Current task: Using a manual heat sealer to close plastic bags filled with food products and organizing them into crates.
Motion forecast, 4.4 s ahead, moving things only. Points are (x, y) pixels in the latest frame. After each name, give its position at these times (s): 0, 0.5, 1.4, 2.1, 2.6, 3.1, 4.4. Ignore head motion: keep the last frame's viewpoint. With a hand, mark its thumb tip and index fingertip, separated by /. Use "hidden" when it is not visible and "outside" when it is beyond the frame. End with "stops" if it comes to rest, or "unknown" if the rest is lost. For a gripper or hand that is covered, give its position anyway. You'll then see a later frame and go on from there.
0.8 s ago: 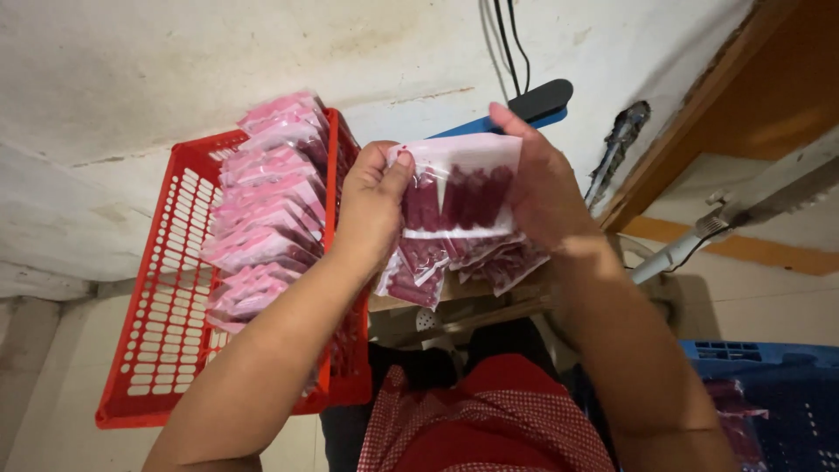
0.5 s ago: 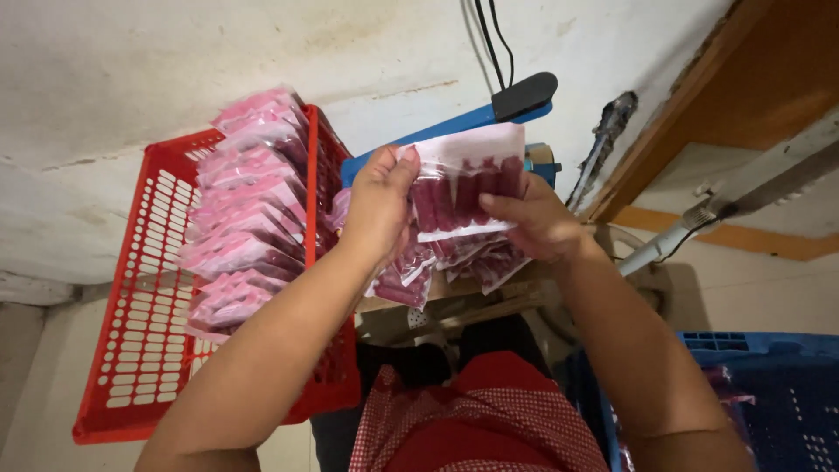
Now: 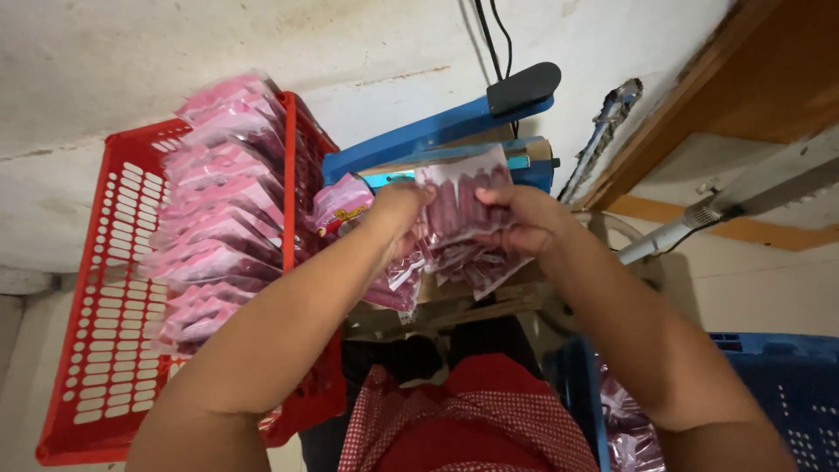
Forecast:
clear bag of red sausages: (464, 197) (448, 184) (461, 195) (461, 193) (454, 184) (458, 195) (448, 182)
blue heat sealer lever with black grip: (443, 128) (443, 128) (456, 142) (457, 143) (457, 122) (454, 147) (447, 123)
left hand: (438, 184)/(435, 187) (415, 179)/(413, 181) (489, 97)/(472, 101) (492, 94)/(474, 118) (468, 46)/(461, 88) (486, 93)/(468, 112) (389, 88)/(381, 90)
right hand: (470, 186)/(470, 194) (458, 178)/(457, 180) (468, 185)/(458, 184) (469, 183)/(461, 183) (467, 183)/(463, 177) (468, 184)/(459, 186) (456, 180)/(456, 179)

